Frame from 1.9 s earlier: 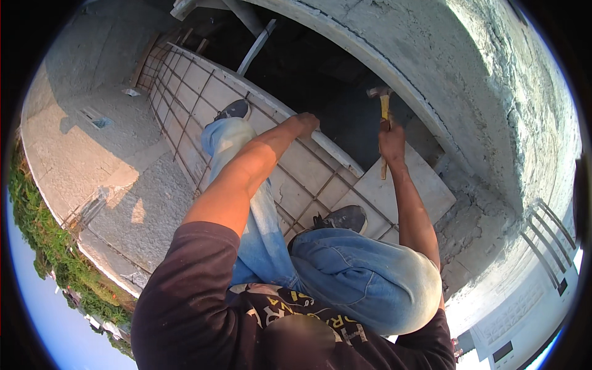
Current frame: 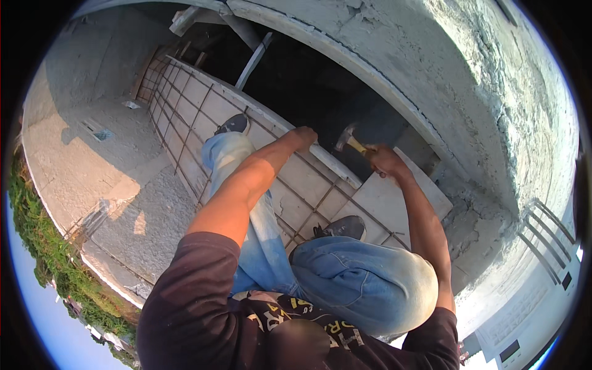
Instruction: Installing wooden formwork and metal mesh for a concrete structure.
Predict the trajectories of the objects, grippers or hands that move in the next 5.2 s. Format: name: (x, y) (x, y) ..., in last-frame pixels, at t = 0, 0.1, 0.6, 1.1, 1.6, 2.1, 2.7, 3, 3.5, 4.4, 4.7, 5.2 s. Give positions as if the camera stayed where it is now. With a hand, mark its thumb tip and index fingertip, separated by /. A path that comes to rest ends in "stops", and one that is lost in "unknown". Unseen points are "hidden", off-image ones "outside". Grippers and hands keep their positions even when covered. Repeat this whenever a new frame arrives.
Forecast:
yellow-handled claw hammer: (359, 147) (389, 120) (362, 152) (393, 125) (358, 155) (395, 134) (355, 147) (362, 162) (387, 128) (362, 155) (361, 162) (384, 139)
right hand: (376, 155)/(376, 153) (383, 137)/(383, 134) (367, 148)/(367, 145) (387, 136)/(387, 134) (368, 152)/(368, 148) (391, 140)/(388, 140) (370, 149)/(369, 152) (373, 148)/(375, 146) (388, 139)/(386, 143) (382, 138)/(387, 130) (386, 141)/(384, 139) (383, 148)/(381, 151)

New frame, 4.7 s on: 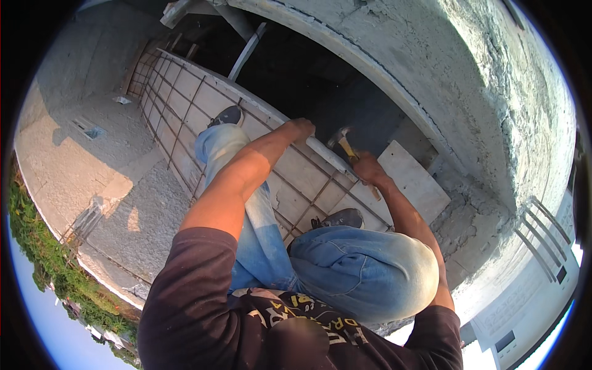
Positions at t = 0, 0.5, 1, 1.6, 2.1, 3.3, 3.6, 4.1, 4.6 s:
yellow-handled claw hammer: (351, 153) (374, 129) (364, 150) (440, 251) (437, 315) (428, 349) stops
long pale wooden board: hidden hidden hidden hidden hidden hidden hidden outside (357, 240)
left hand: (301, 138)/(307, 134) (297, 136)/(301, 132) (314, 131)/(320, 128) (302, 152)/(324, 143) unknown
right hand: (375, 131)/(373, 129) (372, 138)/(371, 141) (368, 149)/(373, 143) (421, 269)/(422, 267) (434, 317)/(441, 321) unknown

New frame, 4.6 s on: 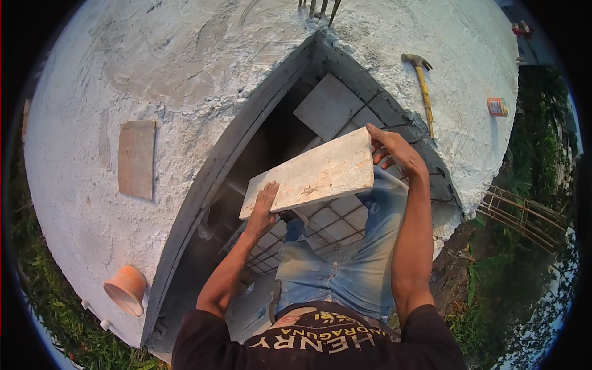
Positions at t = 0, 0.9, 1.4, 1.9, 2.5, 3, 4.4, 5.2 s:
long pale wooden board: (313, 174) (318, 122) (316, 122) (318, 122) (318, 123) (316, 122) (318, 123) (322, 122)
left hand: (272, 210)/(279, 185) (303, 157)/(301, 146) (303, 155)/(301, 146) (304, 158)/(302, 148) (300, 159)/(303, 145) (300, 159)/(302, 147) (307, 159)/(306, 150) (306, 154)/(306, 145)
right hand: (369, 135)/(369, 152) (278, 187)/(276, 184) (284, 171)/(282, 168) (282, 176)/(281, 173) (287, 173)/(284, 169) (294, 163)/(291, 160) (305, 157)/(302, 156) (313, 170)/(311, 169)

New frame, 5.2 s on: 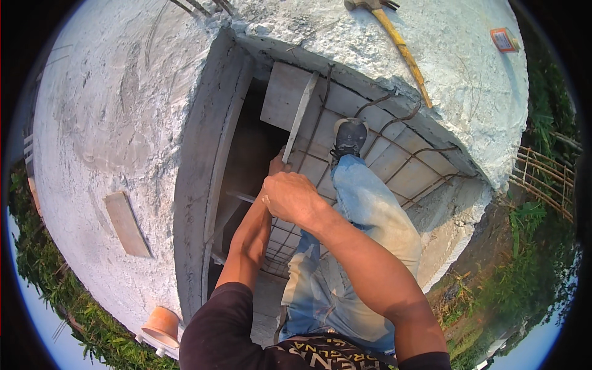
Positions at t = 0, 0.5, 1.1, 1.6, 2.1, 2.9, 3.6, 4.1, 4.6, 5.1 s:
long pale wooden board: (301, 116) (301, 117) (223, 185) (151, 165) (157, 161) stops
left hand: (292, 160)/(290, 149) (299, 164)/(299, 155) (213, 232)/(209, 221) (162, 187)/(139, 189) (164, 184)/(144, 187) (165, 186)/(145, 187) (162, 189)/(143, 190) unknown
right hand: (279, 198)/(279, 196) (267, 194)/(273, 192) (274, 92)/(283, 91) (249, 114)/(261, 105) (233, 137)/(245, 126) (236, 163)/(249, 154) (234, 173)/(247, 163) (241, 185)/(252, 174) (241, 177)/(251, 166) (238, 178)/(249, 167)

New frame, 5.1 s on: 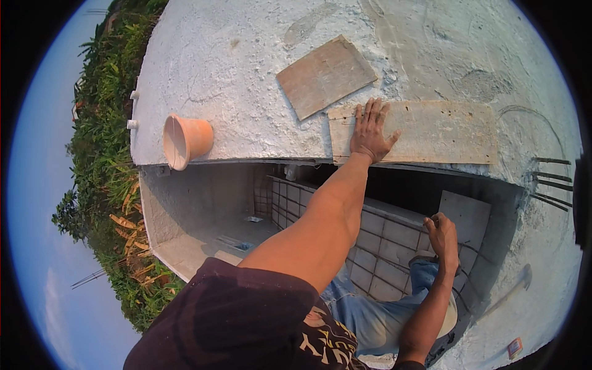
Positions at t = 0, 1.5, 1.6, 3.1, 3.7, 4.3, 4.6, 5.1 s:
left hand: (400, 133)/(387, 103) (389, 112)/(375, 86) (388, 112)/(374, 86) unknown
right hand: (428, 218)/(435, 223) (469, 240)/(468, 237) (469, 241)/(468, 237) (466, 228)/(465, 233) (469, 229)/(468, 234) (448, 220)/(451, 228) (437, 218)/(441, 228) (439, 220)/(443, 228)

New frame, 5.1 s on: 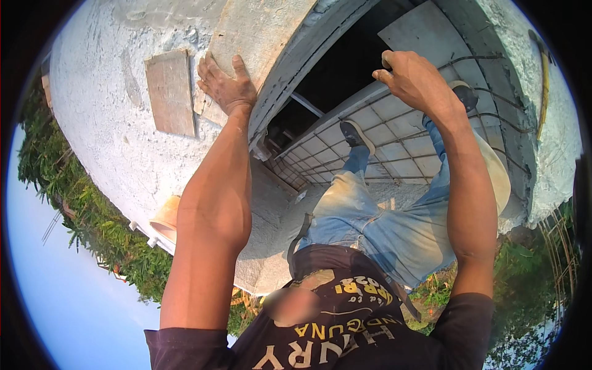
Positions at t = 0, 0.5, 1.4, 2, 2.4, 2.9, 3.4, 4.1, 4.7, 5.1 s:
long pale wooden board: (253, 37) (253, 37) (253, 37) (253, 37) (248, 23) (250, 25) (438, 89) (488, 94) stops
right hand: (381, 71)/(397, 74) (381, 71)/(398, 73) (378, 75)/(382, 79) (377, 78)/(379, 79) (370, 73)/(380, 76) (371, 102)/(378, 100) (339, 154)/(334, 144) (356, 138)/(345, 122) (350, 138)/(344, 122) (368, 142)/(357, 133)

